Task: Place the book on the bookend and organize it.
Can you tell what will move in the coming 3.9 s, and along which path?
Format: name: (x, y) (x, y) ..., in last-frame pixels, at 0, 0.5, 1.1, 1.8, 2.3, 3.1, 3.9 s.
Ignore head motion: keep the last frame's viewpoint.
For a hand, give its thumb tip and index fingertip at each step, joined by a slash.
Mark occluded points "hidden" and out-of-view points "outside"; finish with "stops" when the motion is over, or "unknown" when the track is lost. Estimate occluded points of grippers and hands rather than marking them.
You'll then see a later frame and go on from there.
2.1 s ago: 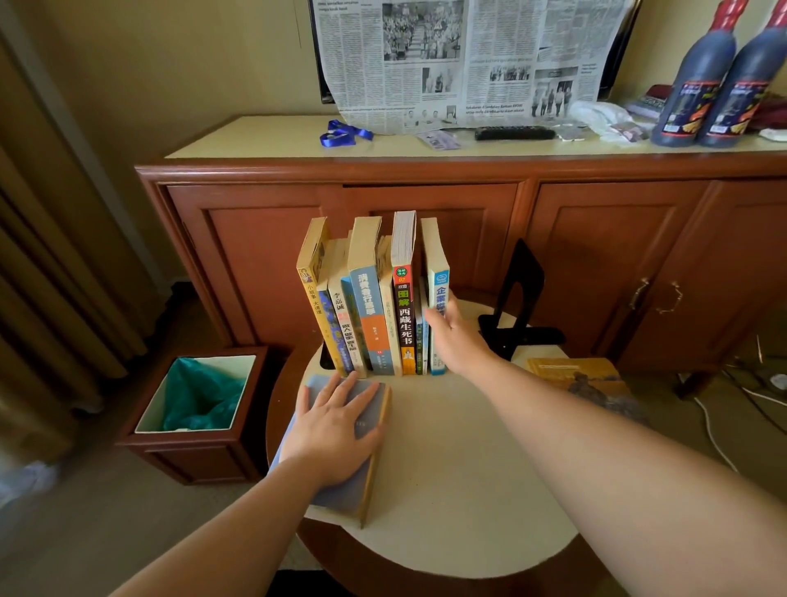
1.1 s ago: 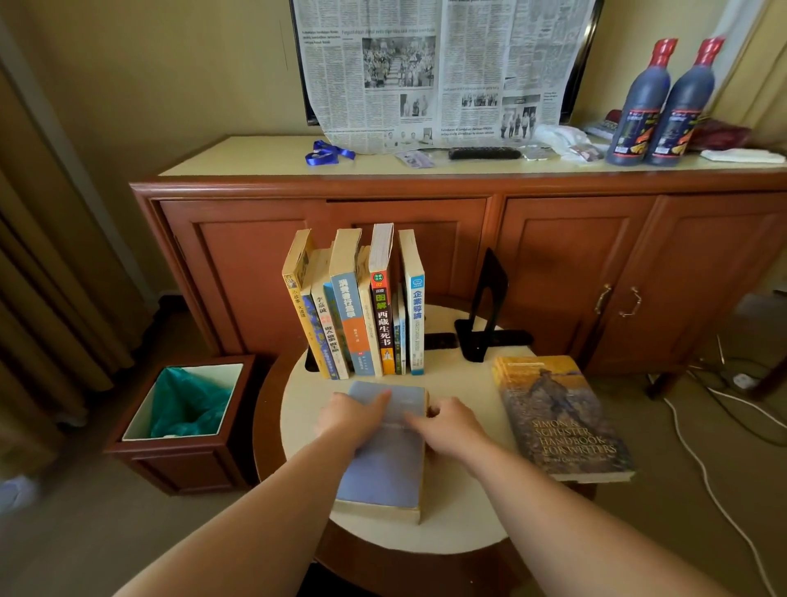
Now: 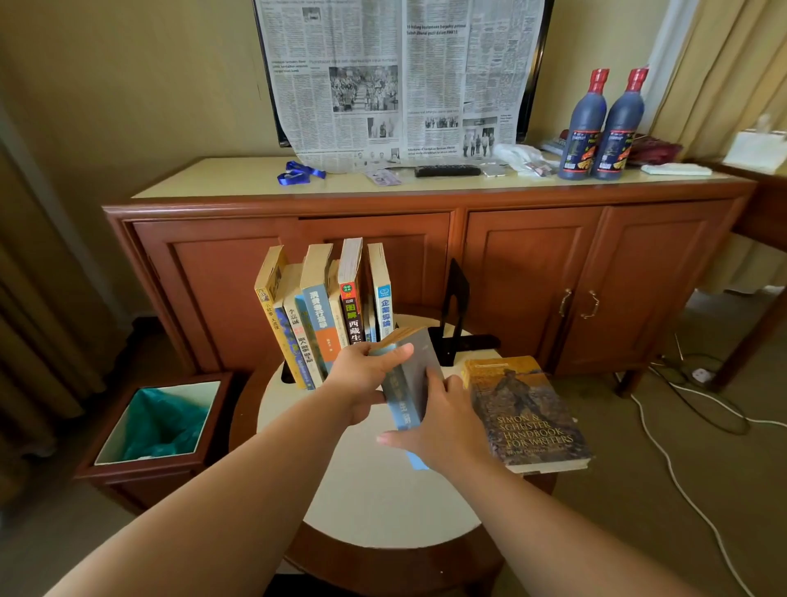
lavender paperback with light blue spine: (412, 388) (418, 374) (428, 337) (452, 329) (416, 309) (401, 322) (405, 319)
left hand: (412, 347)/(395, 349) (411, 345)/(394, 342) (366, 430)/(356, 404) stops
right hand: (378, 432)/(428, 365) (413, 406)/(431, 375) (439, 368)/(457, 357) (453, 360)/(470, 352) (419, 340)/(433, 329) (406, 370)/(412, 347) (507, 388)/(549, 382)

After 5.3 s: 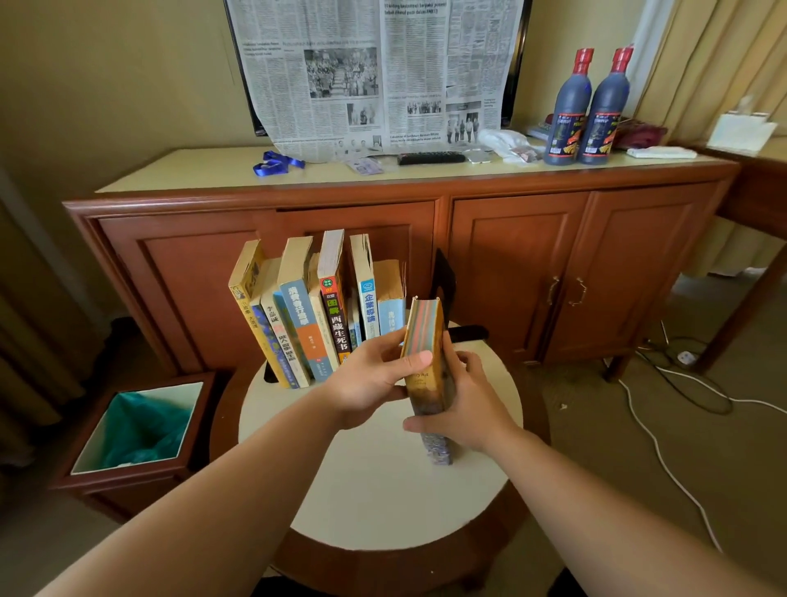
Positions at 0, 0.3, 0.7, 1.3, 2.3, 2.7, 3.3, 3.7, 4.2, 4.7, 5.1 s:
yellow and brown hardcover handbook: (428, 369) (431, 372) (442, 370) (434, 320) (411, 305) stops
left hand: (432, 354)/(428, 335) (433, 354)/(411, 316) (431, 355)/(413, 323) (360, 435)/(353, 400) (360, 436)/(354, 399) (360, 435)/(353, 400) (356, 432)/(348, 401) (319, 403)/(270, 390) (331, 364)/(265, 373) (286, 403)/(288, 373) (312, 414)/(335, 380)
right hand: (402, 425)/(445, 330) (404, 431)/(440, 366) (430, 419)/(441, 393) (425, 373)/(430, 367) (404, 349)/(420, 322) (400, 372)/(422, 339) (387, 412)/(407, 381) stops

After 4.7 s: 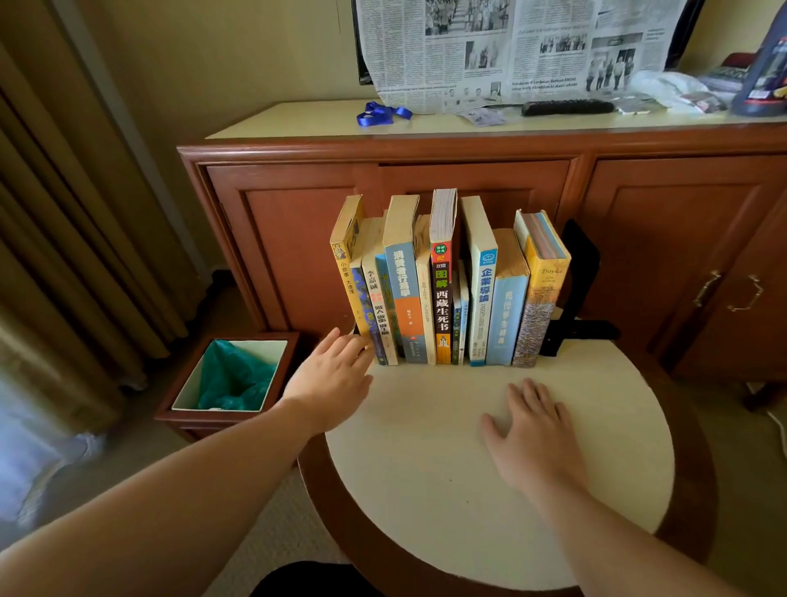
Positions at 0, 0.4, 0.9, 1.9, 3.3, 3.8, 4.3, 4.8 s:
left hand: (374, 380)/(378, 347) (402, 397)/(429, 363) (406, 400)/(432, 346) (404, 393)/(434, 346) (445, 387)/(470, 342) stops

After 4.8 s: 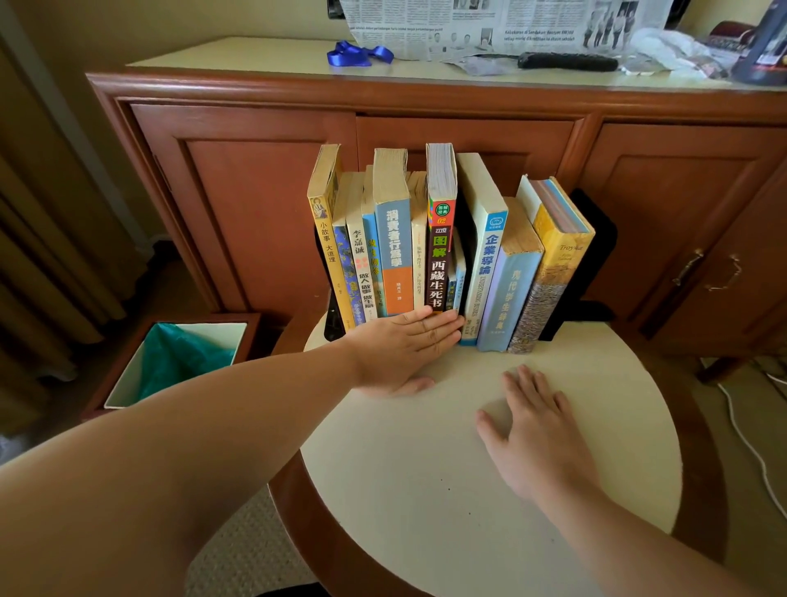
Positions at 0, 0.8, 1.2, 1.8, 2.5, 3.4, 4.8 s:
left hand: (437, 374)/(459, 325) (437, 373)/(457, 324) (434, 371)/(458, 327) (471, 371)/(495, 323) (464, 367)/(481, 335) (403, 321)/(363, 266) (403, 316)/(370, 273)
right hand: (484, 411)/(507, 367) (484, 411)/(508, 368) (485, 410)/(509, 368) (510, 339)/(536, 323) (507, 328)/(530, 330) (471, 324)/(514, 288) (465, 323)/(511, 286)

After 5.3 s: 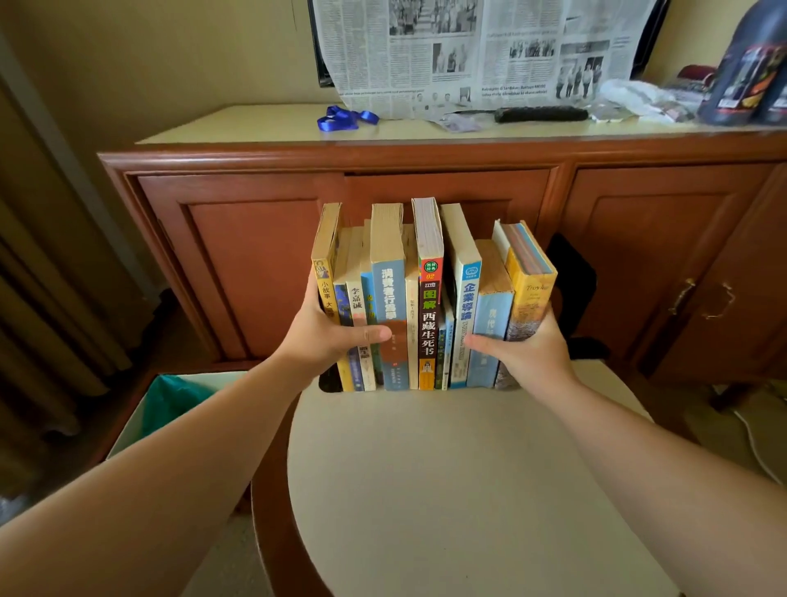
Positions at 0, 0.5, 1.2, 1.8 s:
left hand: (386, 337)/(355, 279) (395, 332)/(368, 289) (397, 326)/(365, 286) (396, 391)/(356, 313)
right hand: (463, 341)/(507, 301) (462, 340)/(501, 307) (463, 340)/(503, 307) (472, 376)/(517, 322)

